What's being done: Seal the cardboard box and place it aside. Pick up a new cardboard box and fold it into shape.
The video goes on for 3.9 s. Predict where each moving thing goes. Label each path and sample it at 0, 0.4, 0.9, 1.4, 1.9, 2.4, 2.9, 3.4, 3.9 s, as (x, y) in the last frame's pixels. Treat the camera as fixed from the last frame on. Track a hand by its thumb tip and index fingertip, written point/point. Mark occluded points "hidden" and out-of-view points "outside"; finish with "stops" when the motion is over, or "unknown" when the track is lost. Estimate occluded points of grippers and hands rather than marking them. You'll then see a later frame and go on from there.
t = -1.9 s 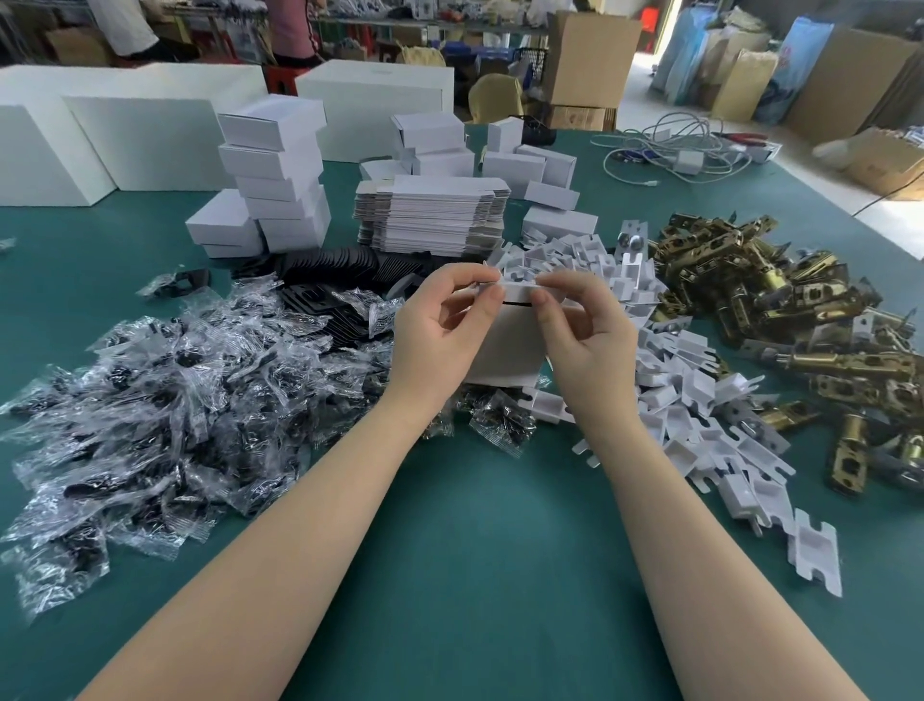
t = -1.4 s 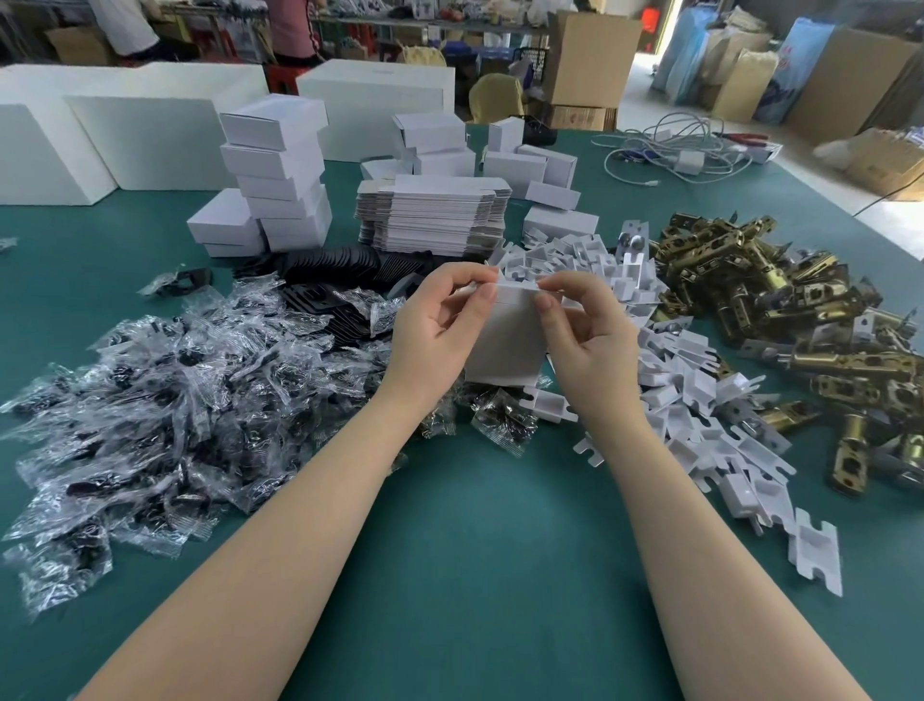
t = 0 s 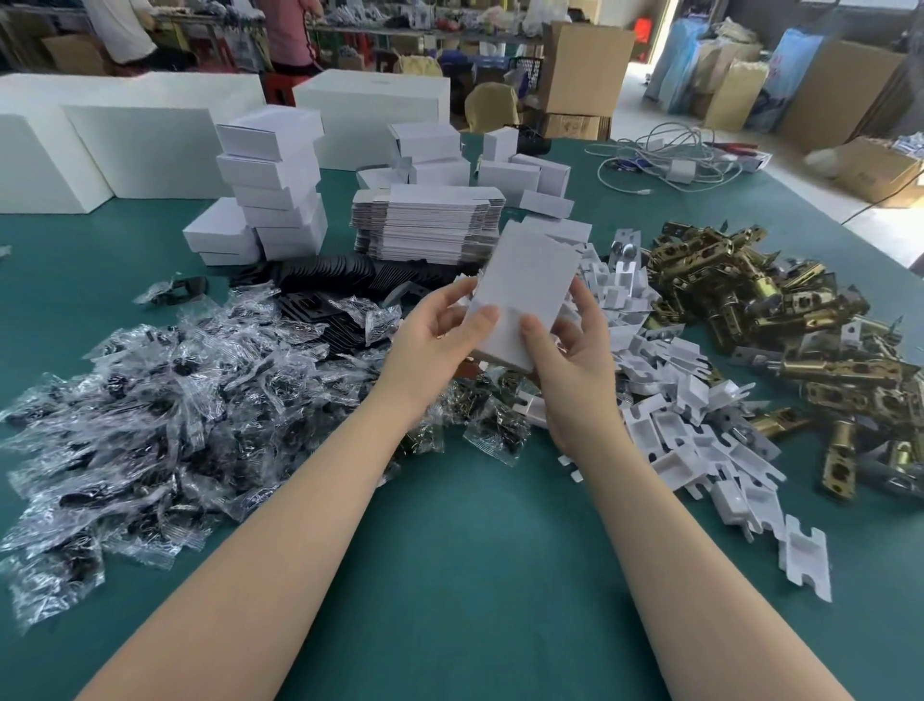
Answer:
white cardboard box: (521, 295) (442, 211) (278, 203) (173, 199) (204, 206) (209, 199) stops
left hand: (495, 311)/(476, 286) (426, 230)/(428, 238) unknown
right hand: (522, 318)/(565, 275) (530, 329)/(530, 308) (493, 347)/(491, 333) (488, 353)/(480, 346) (486, 353)/(477, 350) (484, 353)/(476, 350) (482, 354)/(476, 350) (483, 355)/(477, 350) (481, 363)/(479, 338)

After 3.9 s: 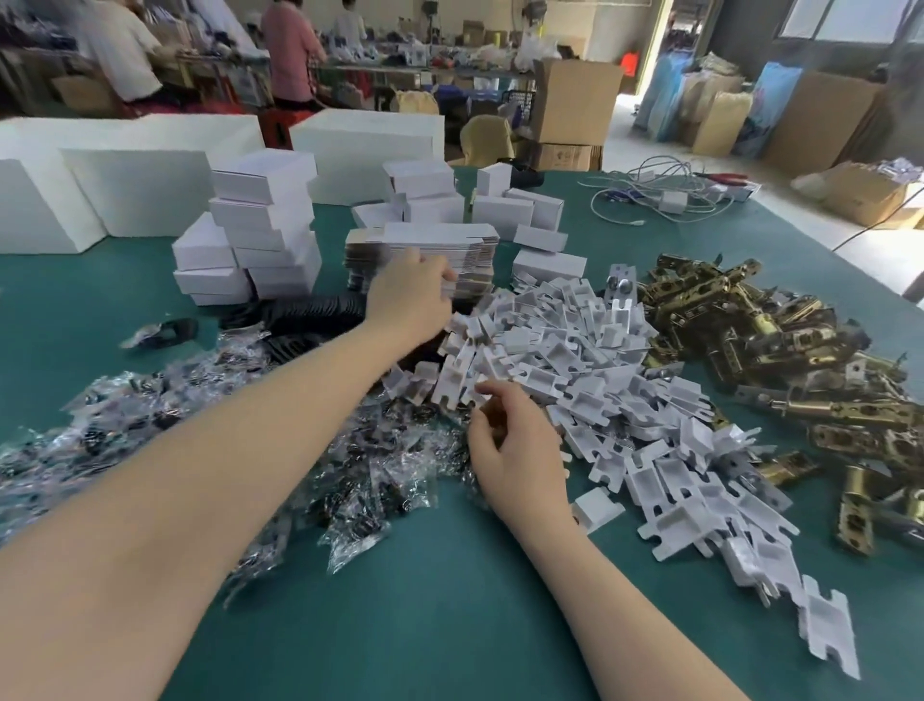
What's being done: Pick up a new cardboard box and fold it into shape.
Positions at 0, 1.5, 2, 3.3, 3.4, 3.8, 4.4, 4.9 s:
white cardboard box: (424, 231) (475, 268) (482, 362) (495, 326) (489, 322) (482, 316) (502, 312) (493, 337)
left hand: (437, 293)/(447, 275) (430, 266)/(436, 269) (443, 363)/(457, 319) (499, 400)/(439, 326) (484, 396)/(431, 318) (470, 382)/(436, 326) (487, 389)/(460, 331) (465, 392)/(453, 324)
right hand: (476, 409)/(473, 383) (524, 388)/(520, 363) (527, 400)/(535, 344) (531, 383)/(563, 354) (525, 382)/(593, 341) (533, 381)/(578, 336) (521, 385)/(555, 335) (516, 404)/(535, 353)

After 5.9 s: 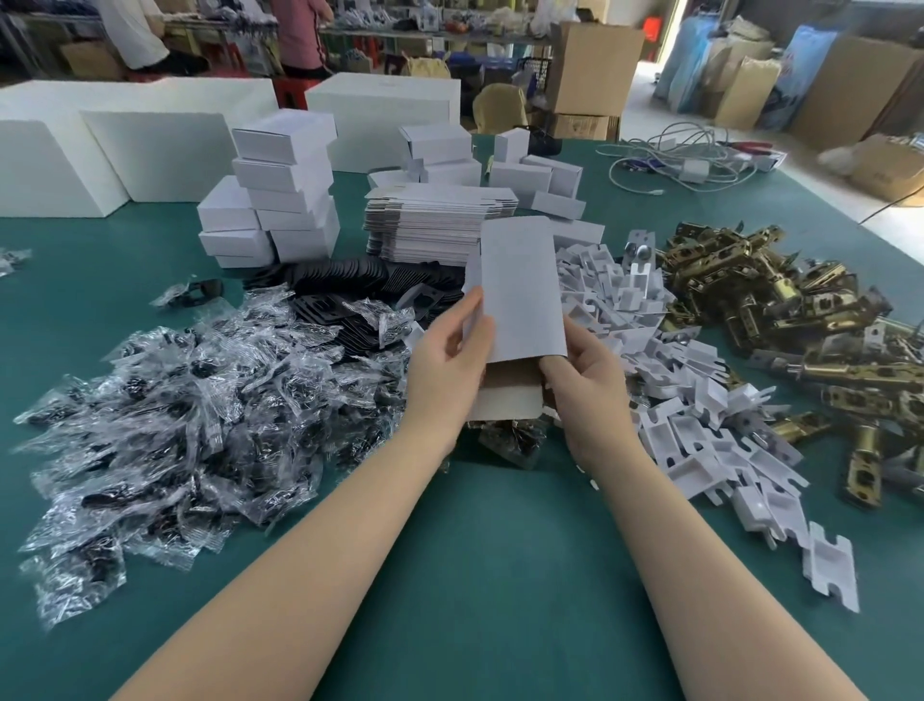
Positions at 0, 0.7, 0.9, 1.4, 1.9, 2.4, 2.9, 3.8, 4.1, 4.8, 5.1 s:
white cardboard box: (520, 296) (529, 309) (527, 317) (533, 353) (513, 336) (507, 296) (489, 300) (530, 317) (522, 319) stops
left hand: (486, 315)/(482, 289) (510, 347)/(505, 307) (499, 327)/(513, 343) (509, 325)/(507, 360) (478, 314)/(484, 333) (480, 307)/(437, 276) (457, 309)/(445, 278) (507, 347)/(517, 307) (500, 347)/(502, 309) (512, 340)/(508, 314) (488, 315)/(493, 298)
right hand: (536, 355)/(526, 307) (565, 315)/(541, 335) (565, 318)/(548, 346) (573, 319)/(575, 359) (557, 322)/(563, 369) (544, 328)/(543, 312) (499, 355)/(528, 290) (568, 314)/(559, 303) (565, 344)/(551, 315) (544, 336)/(553, 316) (562, 326)/(569, 322)

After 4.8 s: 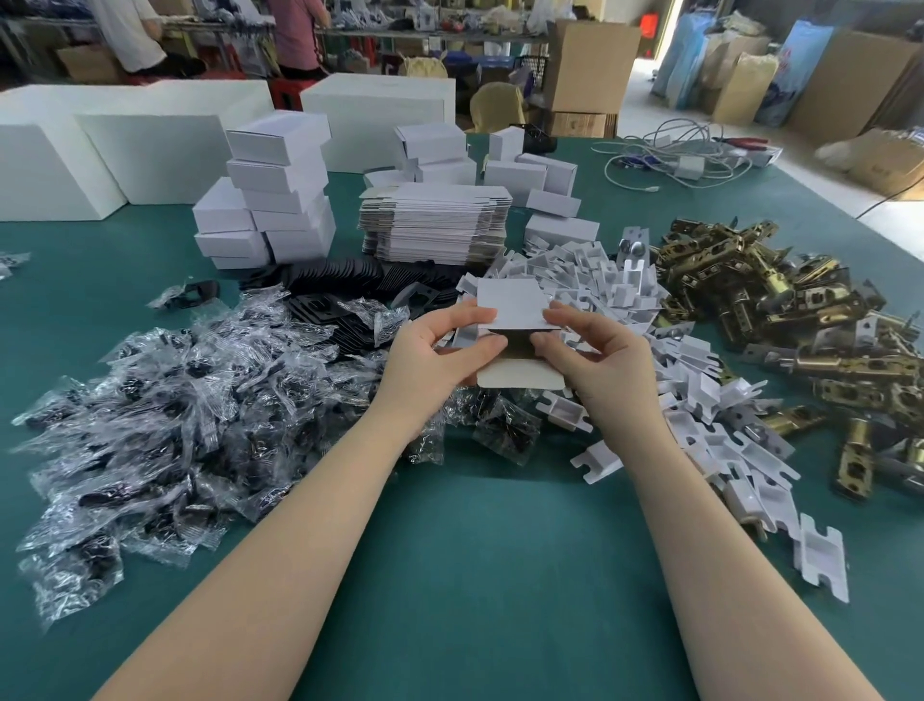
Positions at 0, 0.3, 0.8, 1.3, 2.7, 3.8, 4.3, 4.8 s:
white cardboard box: (514, 321) (514, 318) (511, 314) (516, 309) (508, 323) (509, 273) stops
left hand: (504, 336)/(500, 311) (480, 312)/(486, 295) (481, 323)/(489, 317) (516, 329)/(520, 329) (495, 331)/(497, 313) (502, 356)/(496, 285) (506, 345)/(498, 282) (507, 346)/(492, 285)
right hand: (537, 333)/(546, 312) (554, 322)/(560, 318) (523, 360)/(527, 343) (539, 338)/(533, 331) (533, 329)/(541, 323) (531, 336)/(547, 295) (537, 323)/(551, 290) (533, 327)/(549, 289)

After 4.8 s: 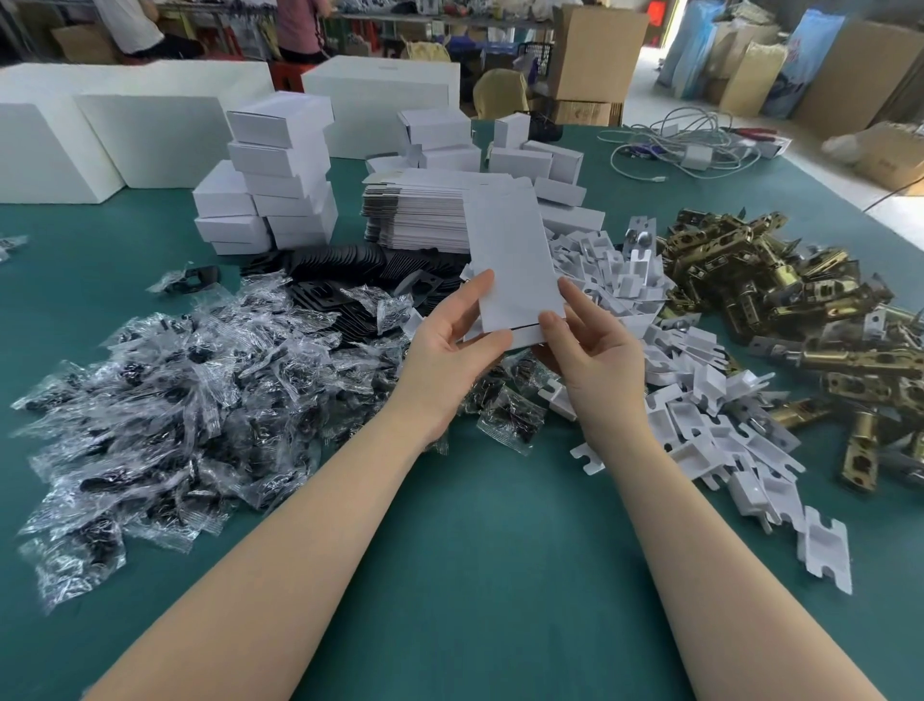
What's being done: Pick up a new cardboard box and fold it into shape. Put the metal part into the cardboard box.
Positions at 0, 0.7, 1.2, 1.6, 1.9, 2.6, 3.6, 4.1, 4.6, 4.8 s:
white cardboard box: (513, 260) (524, 264) (519, 275) (519, 293) (522, 303) (521, 308) (443, 267) (507, 300) (529, 323) (531, 323)
left hand: (512, 336)/(498, 274) (533, 346)/(508, 278) (534, 332)/(506, 285) (521, 310)/(518, 290) (507, 303)/(517, 295) (504, 307)/(518, 301) (450, 272)/(439, 267) (514, 330)/(493, 298) (529, 351)/(515, 306) (531, 351)/(511, 310)
right hand: (539, 317)/(556, 279) (560, 303)/(570, 282) (537, 312)/(553, 280) (544, 306)/(547, 276) (552, 304)/(549, 280) (568, 304)/(553, 295) (467, 420)/(498, 334) (577, 347)/(577, 303) (883, 359)/outside (876, 370)/outside

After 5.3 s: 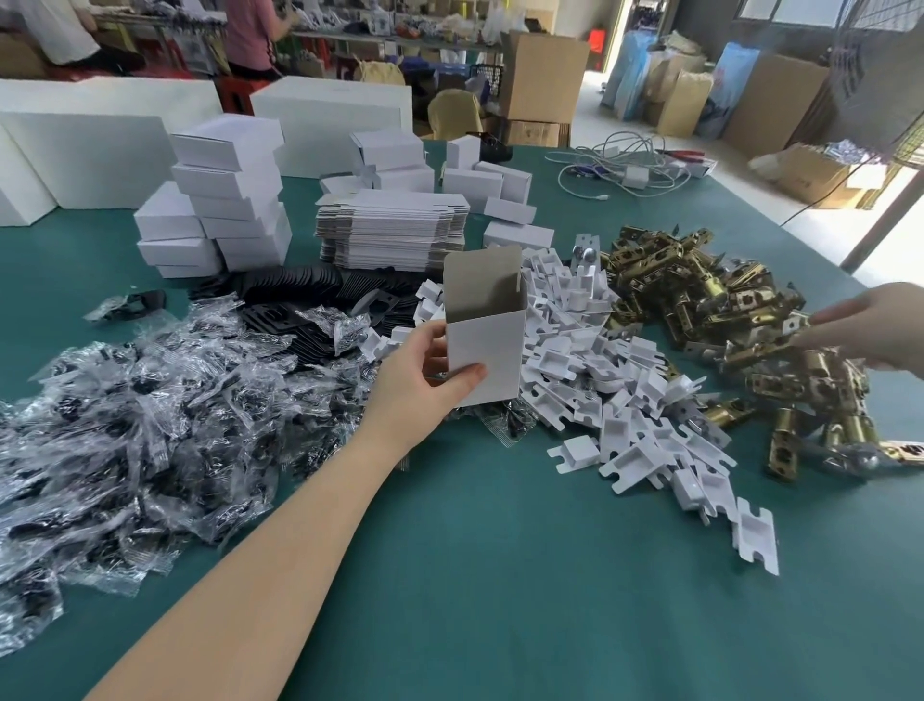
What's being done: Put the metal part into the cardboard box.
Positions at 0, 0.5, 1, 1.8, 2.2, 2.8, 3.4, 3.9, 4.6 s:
brass door latch: (764, 350) (745, 356) (742, 348) (495, 278) (486, 282) hidden hidden hidden hidden
right hand: (789, 341)/(807, 335) (722, 334)/(759, 348) (748, 316)/(766, 334) (500, 243)/(508, 217) (485, 265)/(492, 246) (479, 304)/(478, 301) (544, 361)/(561, 354) (568, 360)/(572, 362) (575, 362)/(562, 358)

